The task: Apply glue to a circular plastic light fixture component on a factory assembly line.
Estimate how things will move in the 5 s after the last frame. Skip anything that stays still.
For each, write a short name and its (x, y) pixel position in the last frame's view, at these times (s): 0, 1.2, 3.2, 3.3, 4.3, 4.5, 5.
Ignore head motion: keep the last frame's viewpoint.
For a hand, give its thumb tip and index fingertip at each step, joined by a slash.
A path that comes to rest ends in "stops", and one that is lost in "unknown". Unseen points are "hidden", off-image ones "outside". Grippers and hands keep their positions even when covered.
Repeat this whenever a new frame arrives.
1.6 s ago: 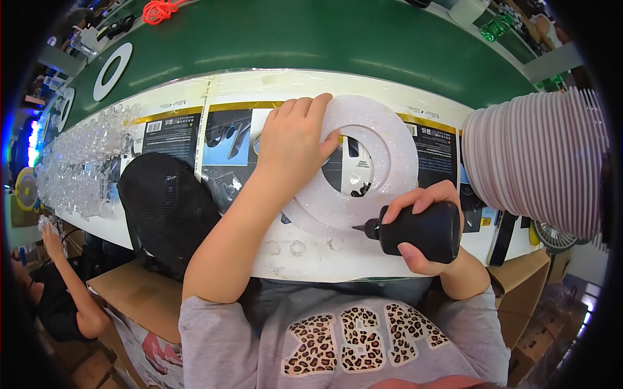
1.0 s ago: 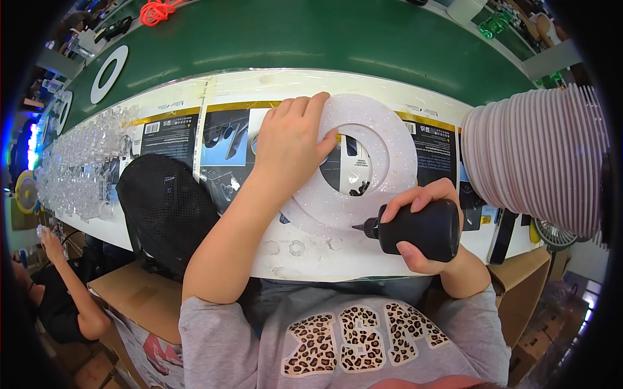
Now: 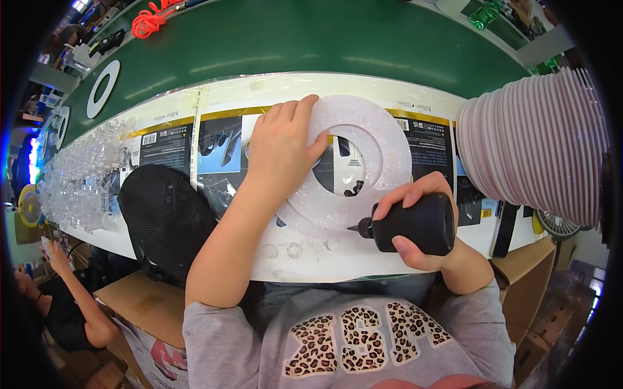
black glue bottle: (411, 226) (411, 220) (436, 133) (433, 132) stops
white glittery plastic ring: (347, 158) (352, 159) (267, 50) (257, 40) (229, 26) stops
left hand: (323, 134)/(313, 99) (323, 134)/(314, 100) (264, 117)/(269, 69) (261, 107)/(263, 57) (313, 113)/(306, 93) (325, 127)/(316, 104) (332, 142)/(324, 102)
right hand: (392, 245)/(409, 202) (393, 237)/(406, 195) (458, 129)/(430, 96) (458, 126)/(429, 96) (447, 120)/(433, 116) (447, 121)/(434, 119) (443, 121)/(427, 112)

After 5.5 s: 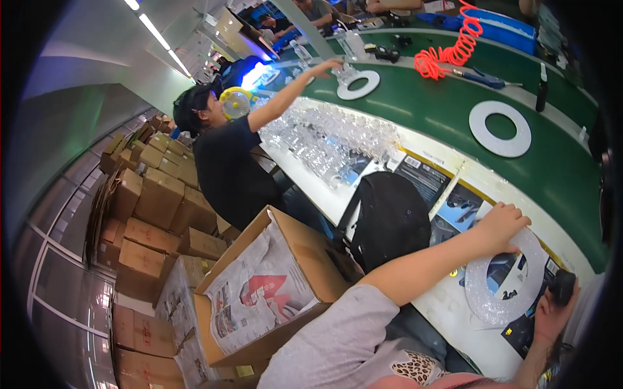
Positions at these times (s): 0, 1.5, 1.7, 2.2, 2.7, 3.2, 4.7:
black glue bottle: (562, 287) (564, 290) (565, 289) (565, 290) (565, 288) (568, 298) (544, 316)
white glittery plastic ring: (504, 274) (512, 275) (503, 273) (498, 290) (496, 289) (492, 287) (491, 285)
left hand: (514, 252)/(527, 223) (516, 246)/(522, 224) (515, 249)/(522, 226) (512, 272)/(531, 250) (505, 268)/(535, 250) stops
right hand: (573, 283)/(569, 271) (579, 285)/(571, 276) (579, 283)/(572, 275) (578, 285)/(572, 274) (579, 278)/(567, 267) (572, 294)/(575, 280) (532, 322)/(551, 299)

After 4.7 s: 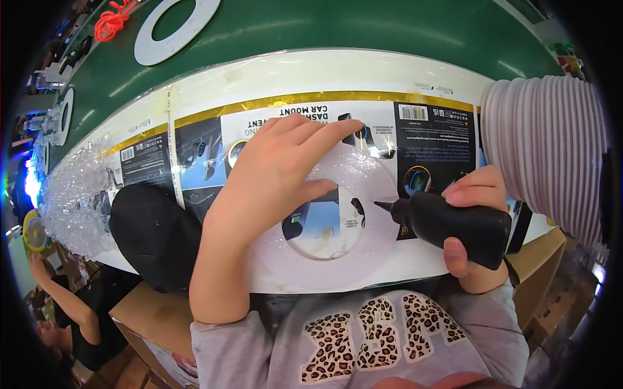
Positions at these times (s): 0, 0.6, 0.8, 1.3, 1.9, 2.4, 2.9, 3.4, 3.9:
black glue bottle: (453, 227) (449, 225) (448, 223) (459, 225) (467, 205) (464, 200) (472, 201) (476, 208) (461, 200)
white glittery plastic ring: (323, 220) (319, 218) (320, 218) (320, 218) (321, 217) (321, 216) (322, 218) (324, 232) (327, 234)
right hand: (435, 241)/(451, 192) (431, 246)/(443, 196) (431, 244)/(443, 194) (440, 251)/(456, 197) (454, 216)/(467, 172) (453, 210)/(466, 166) (456, 209)/(468, 168) (471, 223)/(484, 169) (453, 206)/(460, 165)

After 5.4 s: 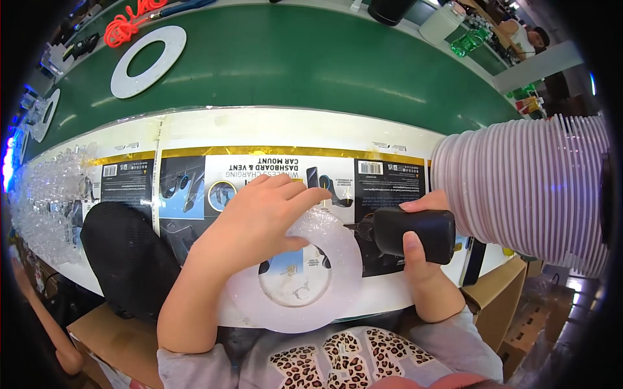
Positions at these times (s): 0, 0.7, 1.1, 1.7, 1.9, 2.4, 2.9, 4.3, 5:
black glue bottle: (410, 233) (397, 248) (394, 247) (394, 248) (395, 248) (409, 244) (429, 237) (385, 233) (392, 233)
white glittery plastic ring: (295, 272) (296, 269) (296, 270) (296, 270) (296, 269) (296, 270) (306, 279) stops
left hand: (300, 237)/(324, 196) (292, 237)/(319, 187) (293, 236)/(319, 186) (293, 236)/(319, 186) (292, 235)/(319, 187) (295, 235)/(317, 187) (283, 187)/(283, 178) (285, 167)/(288, 156) (285, 167)/(288, 156)
right hand: (402, 234)/(409, 207) (384, 259)/(395, 221) (381, 259)/(391, 220) (382, 258)/(391, 221) (382, 258)/(391, 220) (404, 255)/(412, 213) (422, 252)/(437, 196) (374, 239)/(383, 208) (381, 238)/(388, 207)

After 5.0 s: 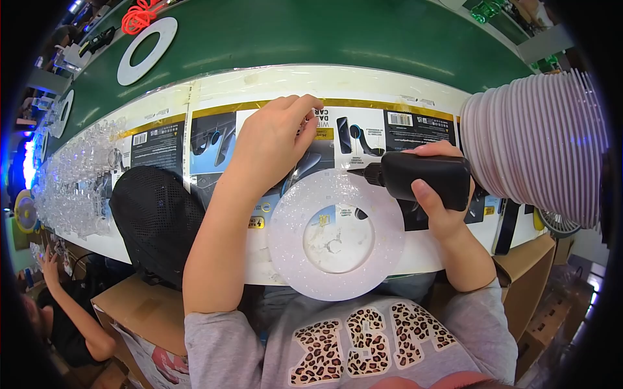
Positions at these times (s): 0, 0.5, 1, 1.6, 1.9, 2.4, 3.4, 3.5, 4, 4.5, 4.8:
black glue bottle: (422, 179) (416, 198) (414, 199) (416, 196) (426, 164) (416, 140) (415, 142) (414, 150) (415, 209) (407, 210) (404, 210)
left hand: (313, 120)/(315, 110) (313, 121)/(314, 109) (313, 120)/(315, 110) (314, 121)/(315, 111) (313, 116)/(315, 107) (325, 120)/(325, 111) (312, 119)/(312, 113) (309, 118)/(310, 111) (312, 101)/(316, 75) (294, 97)/(300, 78) (292, 99)/(298, 80)
right hand: (410, 184)/(416, 153) (401, 208)/(407, 174) (400, 205)/(405, 175) (404, 200)/(408, 170) (424, 162)/(422, 137) (436, 128)/(423, 115) (432, 128)/(410, 114) (434, 137)/(408, 119) (411, 253)/(414, 181) (394, 251)/(397, 186) (393, 260)/(395, 191)

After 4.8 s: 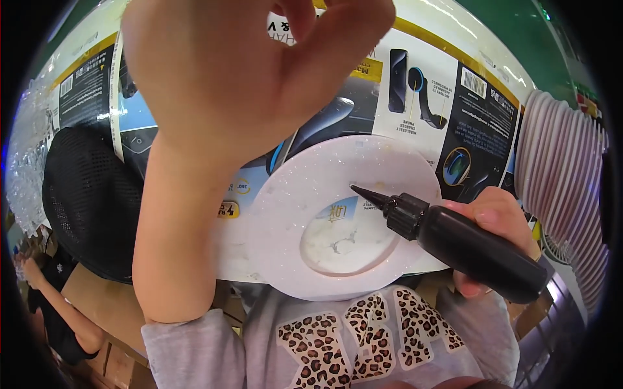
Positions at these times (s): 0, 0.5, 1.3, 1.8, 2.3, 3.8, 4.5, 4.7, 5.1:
black glue bottle: (472, 248) (471, 246) (490, 216) (484, 210) (480, 207) (491, 91) (480, 72) (487, 72) (504, 90)
right hand: (433, 306)/(472, 215) (438, 287)/(477, 199) (460, 276)/(500, 170) (448, 261)/(485, 159) (442, 250)/(477, 162) (520, 94)/(503, 89) (508, 80)/(492, 64) (514, 77)/(497, 62) (533, 87)/(513, 80)

